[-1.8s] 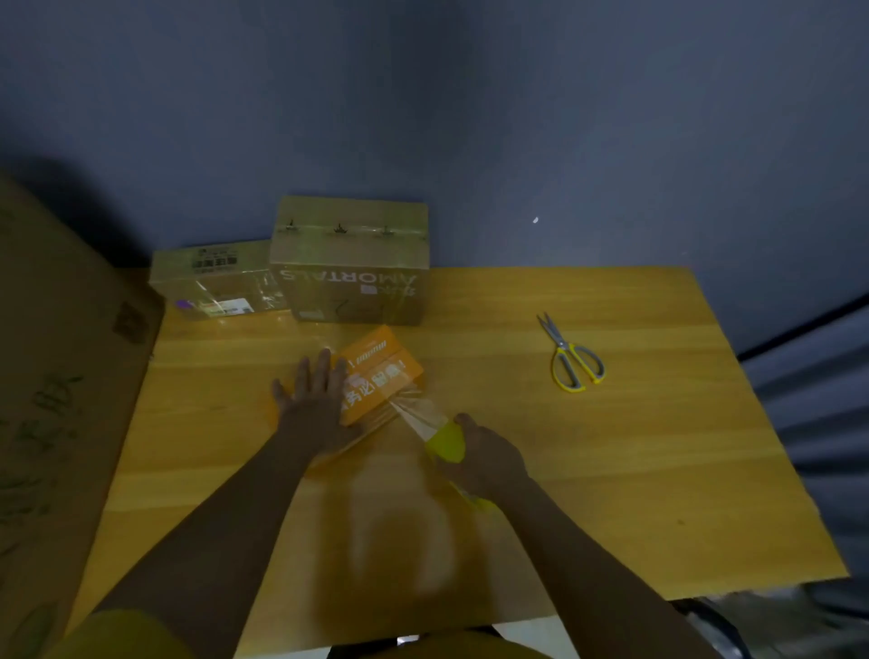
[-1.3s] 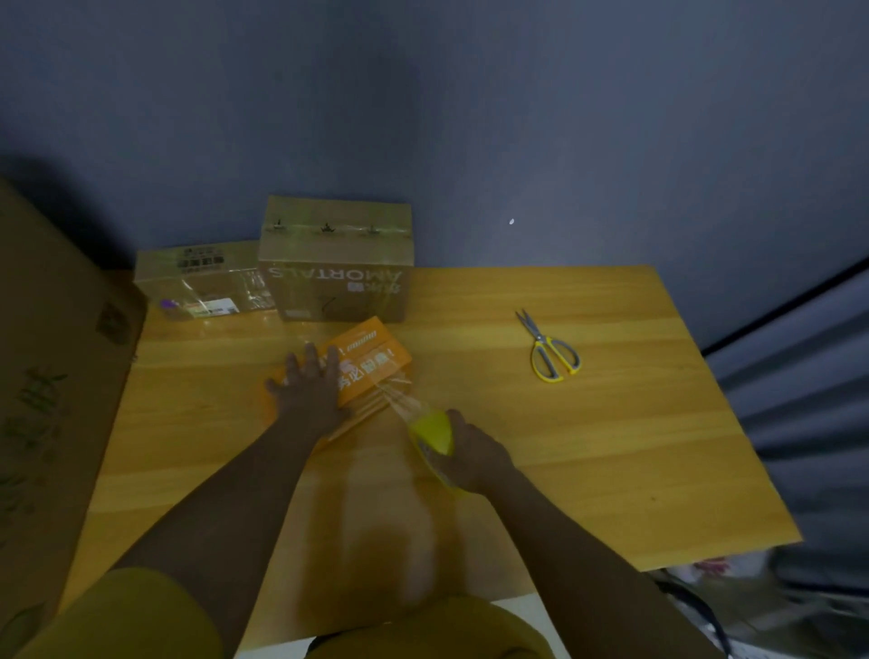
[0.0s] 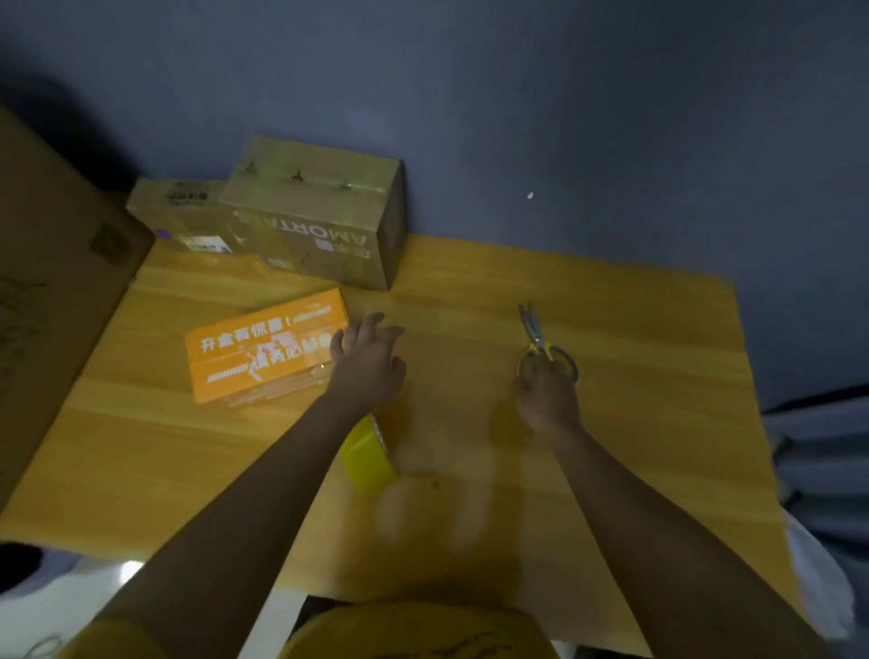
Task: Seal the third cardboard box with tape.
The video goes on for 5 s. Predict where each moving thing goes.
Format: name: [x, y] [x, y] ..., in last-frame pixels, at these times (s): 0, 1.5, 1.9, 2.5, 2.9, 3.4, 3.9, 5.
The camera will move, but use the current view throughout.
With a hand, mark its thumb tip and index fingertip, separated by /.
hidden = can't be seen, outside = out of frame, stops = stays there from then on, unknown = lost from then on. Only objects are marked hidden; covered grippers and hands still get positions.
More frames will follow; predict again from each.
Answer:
orange cardboard box: [269, 348] [269, 348] [269, 348] [269, 348] [269, 348] [269, 348] [269, 348] [290, 339]
yellowish packing tape roll: [367, 455] [358, 459] [358, 460] [357, 464] [359, 465] [447, 440] [640, 400] [566, 397]
yellow-handled scissors: [542, 348] [427, 389] [393, 390] [437, 389] [480, 403] [490, 405] stops
left hand: [399, 356]/[400, 321] [364, 437]/[316, 391] [364, 440]/[307, 396] [365, 445]/[312, 393] [366, 439]/[327, 390] [445, 425]/[408, 363] [586, 402]/[581, 383] [294, 385]/[302, 292]
right hand: [520, 372]/[532, 363] [402, 410]/[442, 395] [377, 412]/[401, 398] [416, 413]/[453, 395] [471, 408]/[485, 399] [440, 445]/[441, 426] [601, 419]/[616, 383] [345, 377]/[339, 378]

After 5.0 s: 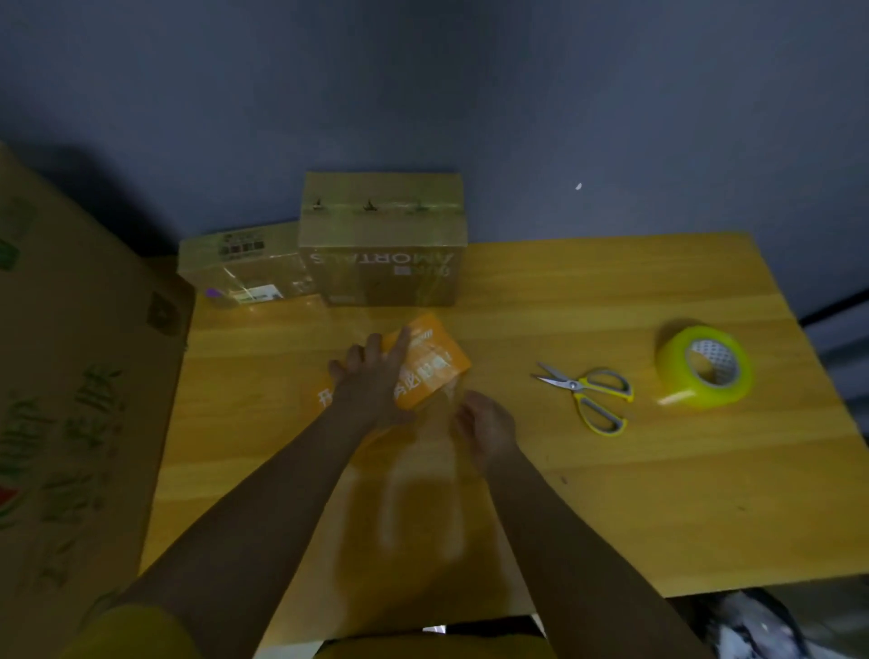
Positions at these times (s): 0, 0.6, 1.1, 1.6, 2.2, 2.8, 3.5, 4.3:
orange cardboard box: [399, 372] [413, 422] [413, 423] [419, 423] [443, 426] [465, 431] [465, 429] [477, 421]
left hand: [420, 417]/[403, 323] [428, 404]/[377, 357] [424, 404]/[375, 360] [429, 405]/[375, 362] [477, 416]/[407, 361] [468, 427]/[428, 376] [483, 425]/[435, 380] [479, 417]/[467, 353]
right hand: [463, 397]/[463, 399] [461, 354]/[478, 325] [448, 357]/[472, 321] [452, 360]/[479, 324] [497, 399]/[499, 378] [445, 397]/[434, 361] [492, 420]/[485, 382] [498, 392]/[524, 363]

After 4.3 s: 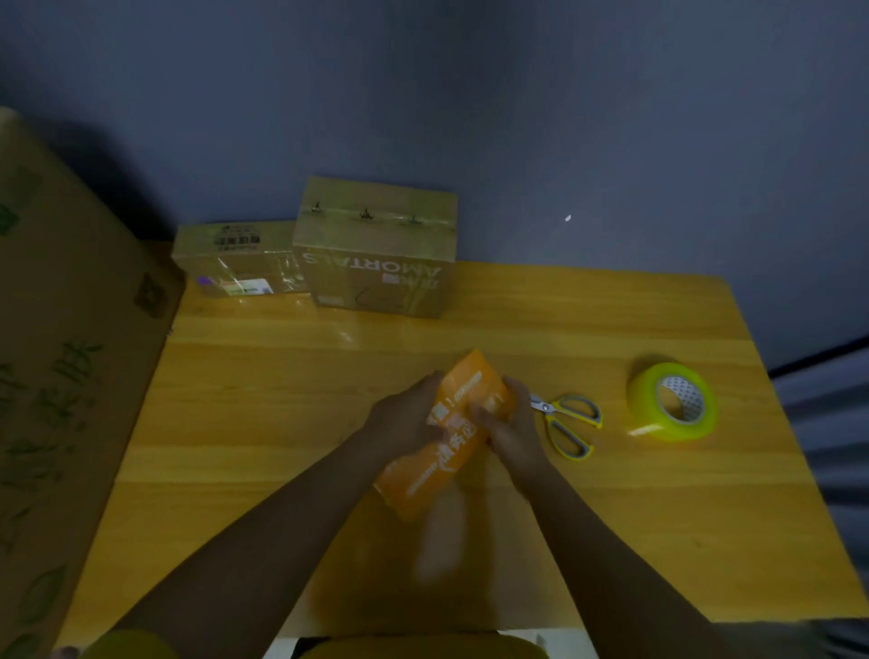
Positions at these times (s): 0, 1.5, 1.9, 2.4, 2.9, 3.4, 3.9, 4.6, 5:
orange cardboard box: [447, 432] [429, 453] [422, 429] [423, 443] [418, 459] [412, 433] [411, 438] [414, 436] [421, 433]
left hand: [448, 428]/[443, 365] [458, 501]/[437, 411] [434, 467]/[434, 396] [447, 488]/[432, 394] [439, 512]/[426, 416] [427, 483]/[427, 381] [424, 490]/[421, 396] [430, 490]/[430, 389] [450, 410]/[434, 382]
right hand: [469, 405]/[498, 380] [463, 461]/[469, 424] [462, 442]/[481, 387] [442, 450]/[453, 413] [446, 423]/[450, 420] [441, 475]/[453, 436] [442, 379]/[452, 395] [431, 483]/[454, 437] [474, 410]/[483, 380]

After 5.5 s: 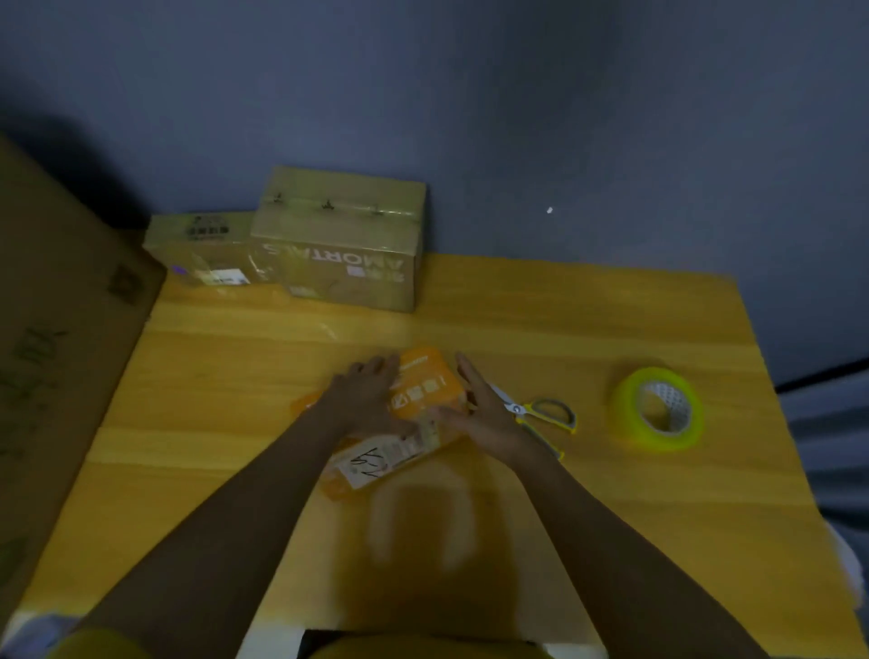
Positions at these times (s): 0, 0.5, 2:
orange cardboard box: [386, 420] [429, 370] [514, 284]
left hand: [420, 428]/[396, 348] [405, 327]/[427, 342] [484, 291]/[525, 258]
right hand: [426, 403]/[455, 353] [449, 360]/[455, 341] [539, 323]/[588, 336]

